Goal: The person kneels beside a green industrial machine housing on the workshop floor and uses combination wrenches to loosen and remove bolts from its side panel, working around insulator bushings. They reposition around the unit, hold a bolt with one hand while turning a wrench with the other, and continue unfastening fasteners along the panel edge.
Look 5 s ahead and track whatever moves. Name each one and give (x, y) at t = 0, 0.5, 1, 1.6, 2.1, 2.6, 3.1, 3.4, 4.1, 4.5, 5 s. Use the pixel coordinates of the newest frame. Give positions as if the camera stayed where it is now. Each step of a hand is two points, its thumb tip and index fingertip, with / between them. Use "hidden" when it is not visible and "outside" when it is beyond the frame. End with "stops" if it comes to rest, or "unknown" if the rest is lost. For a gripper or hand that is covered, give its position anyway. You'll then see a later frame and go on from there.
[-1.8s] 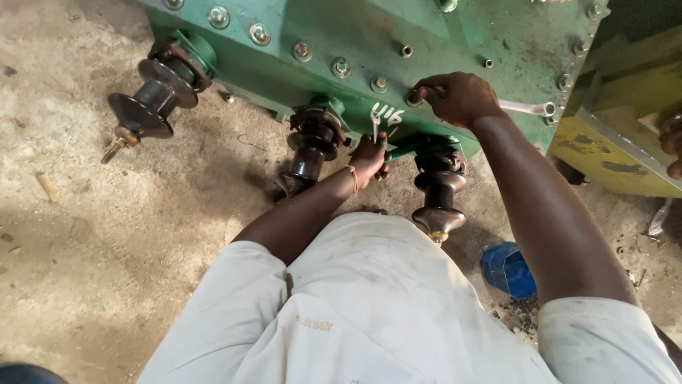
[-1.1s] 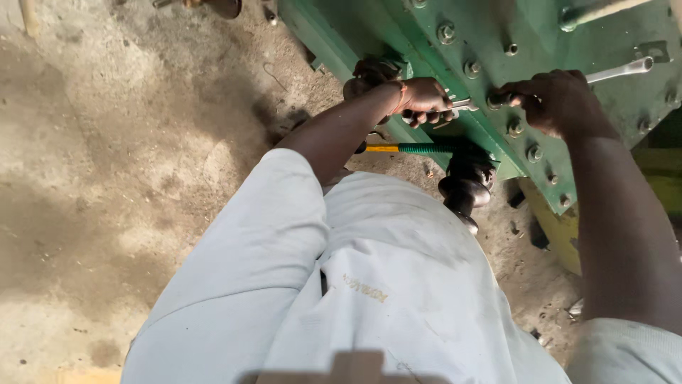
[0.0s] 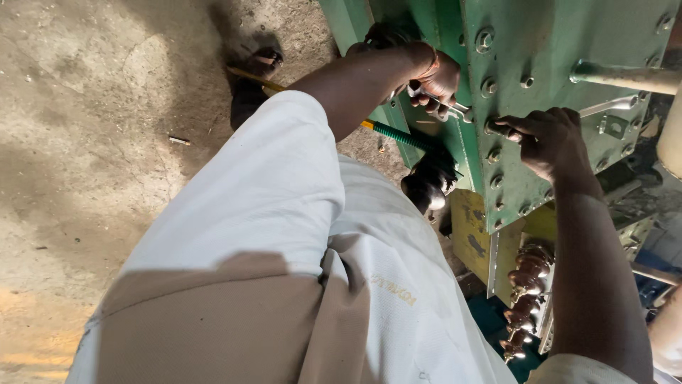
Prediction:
silver open-end wrench: (441, 103) (463, 144) (452, 120) (422, 116) (374, 122) (323, 153) (362, 103) (390, 93) (423, 106) (432, 106) (413, 102)
long silver ring wrench with socket: (575, 115) (575, 121) (570, 127) (561, 120) (561, 110) (557, 101) (555, 106) (563, 115) (560, 128) (564, 129) (546, 132)
left hand: (449, 108)/(441, 116) (439, 137)/(435, 135) (433, 119)/(427, 120) (434, 128)/(430, 131) (385, 132)/(390, 134) (357, 165)/(373, 159) (372, 114)/(380, 103) (425, 100)/(426, 101) (468, 117)/(464, 123) (468, 111)/(465, 124) (453, 102)/(459, 108)
right hand: (529, 138)/(501, 123) (523, 136)/(500, 128) (519, 138)/(498, 129) (517, 139)/(492, 124) (505, 117)/(483, 103) (496, 103)/(482, 94) (496, 109)/(486, 92) (498, 117)/(486, 101) (497, 129)/(484, 109) (502, 136)/(486, 109) (485, 124)/(483, 116)

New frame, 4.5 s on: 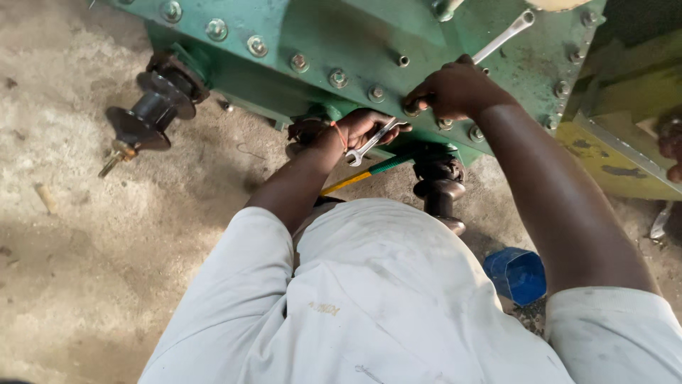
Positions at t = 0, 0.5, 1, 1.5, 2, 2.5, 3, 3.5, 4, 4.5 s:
silver open-end wrench: (376, 138) (363, 148) (354, 140) (357, 138) (363, 143) (363, 142) (364, 141) (365, 139) (363, 143) (369, 143)
long silver ring wrench with socket: (474, 60) (469, 72) (469, 71) (471, 71) (473, 81) (475, 85) (473, 85) (475, 86) stops
left hand: (402, 116)/(413, 124) (388, 120)/(402, 117) (383, 116)/(394, 121) (386, 114)/(399, 120) (384, 117)/(394, 119) (387, 116)/(397, 112) (390, 116)/(398, 109) (391, 117)/(396, 110) (388, 114)/(401, 109) (392, 112)/(402, 110)
right hand: (436, 110)/(406, 106) (414, 116)/(407, 113) stops

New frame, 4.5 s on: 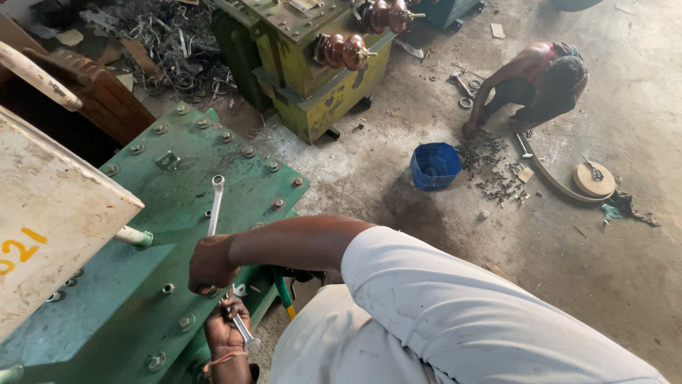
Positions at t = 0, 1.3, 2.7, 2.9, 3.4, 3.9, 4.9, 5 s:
silver open-end wrench: (239, 322) (242, 314) (241, 316) (240, 316) (238, 321) (244, 325) (272, 302) (278, 292)
long silver ring wrench with socket: (212, 231) (245, 240) (241, 241) (241, 241) (242, 242) (252, 261) stops
left hand: (217, 294)/(219, 282) (217, 285)/(220, 287) (215, 291)/(220, 288) (216, 290)/(219, 285) (218, 292)/(220, 288) (224, 289)/(223, 281) (264, 292)/(254, 290) (263, 282)/(252, 281)
right hand: (213, 286)/(207, 289) (206, 288)/(206, 280) (203, 292)/(205, 281) (205, 292)/(205, 282) (205, 297)/(208, 285) (207, 300)/(212, 289) (218, 293)/(222, 274) (217, 291)/(222, 273)

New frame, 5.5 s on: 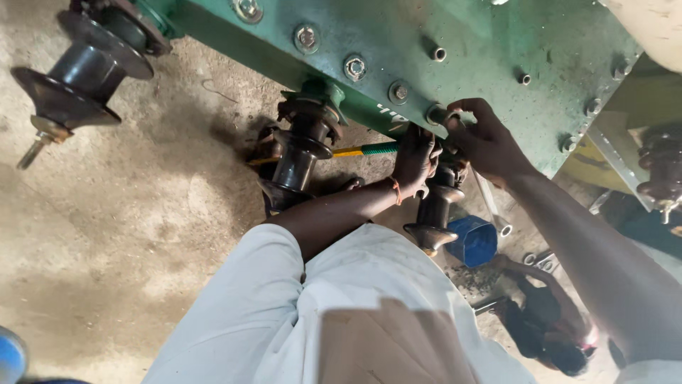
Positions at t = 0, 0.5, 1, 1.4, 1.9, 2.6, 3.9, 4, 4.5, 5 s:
silver open-end wrench: (424, 162) (411, 156) (410, 156) (413, 157) hidden hidden hidden hidden hidden hidden
long silver ring wrench with socket: (478, 176) (512, 139) (543, 58) (537, 39) (562, 70) (526, 127) (531, 100) (533, 95) (546, 67) (554, 78)
left hand: (432, 133)/(433, 129) (418, 115)/(431, 135) (430, 111)/(445, 123) (432, 115)/(445, 127) (433, 113)/(448, 124) (440, 116)/(455, 133) (440, 106)/(454, 134) (441, 102)/(454, 132) (439, 100)/(455, 126) (446, 97)/(460, 130)
right hand: (449, 121)/(447, 109) (462, 112)/(454, 102) (486, 114)/(461, 103) (499, 106)/(463, 96) (492, 104)/(492, 104) (493, 90)/(494, 117) (492, 111)/(480, 113) (498, 109)/(481, 109) (509, 101)/(514, 101) (506, 101)/(508, 113)

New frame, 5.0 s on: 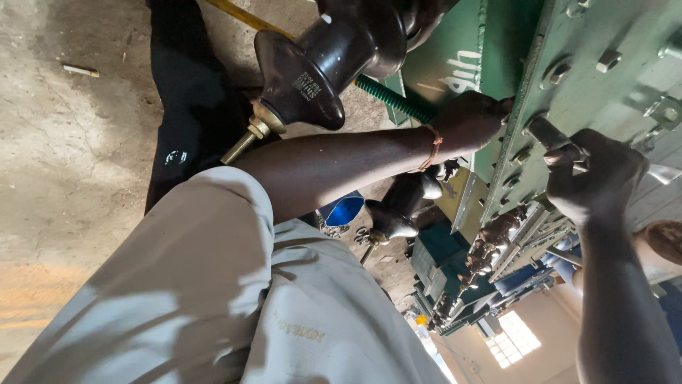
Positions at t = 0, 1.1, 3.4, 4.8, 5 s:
silver open-end wrench: hidden hidden (505, 136) (360, 44) (243, 55)
long silver ring wrench with socket: (637, 165) (591, 151) hidden hidden (348, 300)
left hand: (516, 99)/(492, 139) (509, 118)/(520, 108) (514, 137)/(515, 123) (356, 106)/(367, 71) (235, 101)/(255, 80)
right hand: (572, 151)/(561, 161) (587, 158)/(577, 156) (600, 167)/(573, 172) (534, 99)/(519, 101) (360, 293)/(354, 293)

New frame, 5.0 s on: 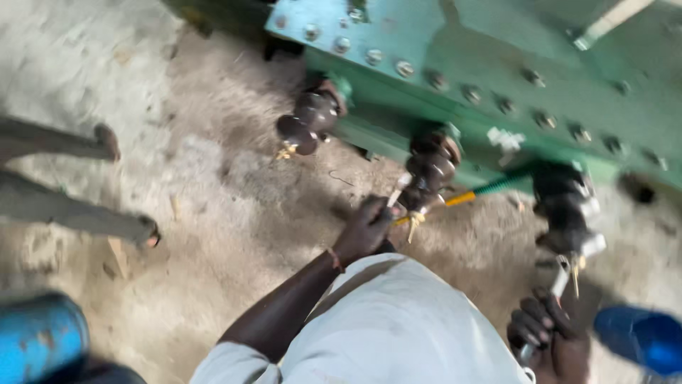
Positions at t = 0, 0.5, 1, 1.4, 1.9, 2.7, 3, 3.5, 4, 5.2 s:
silver open-end wrench: (389, 204) (344, 295) (341, 310) (329, 298) (324, 170) (380, 103) stops
long silver ring wrench with socket: (547, 307) outside outside outside (452, 374) (450, 207) (438, 94) (451, 55) (449, 37) (449, 18)
left hand: (393, 216)/(397, 210) (356, 284)/(362, 287) (351, 307)/(359, 299) (337, 283)/(335, 298) (327, 143)/(336, 152) (387, 72)/(391, 79) (387, 66)/(391, 69) (391, 70)/(395, 77) (390, 70)/(392, 81) (377, 98)/(386, 103)
right hand: (553, 298)/(543, 297) outside outside outside (450, 372)/(445, 362) (436, 196)/(453, 183) (416, 80)/(426, 72) (395, 57)/(402, 47) (405, 62)/(396, 50) (413, 55)/(400, 47)

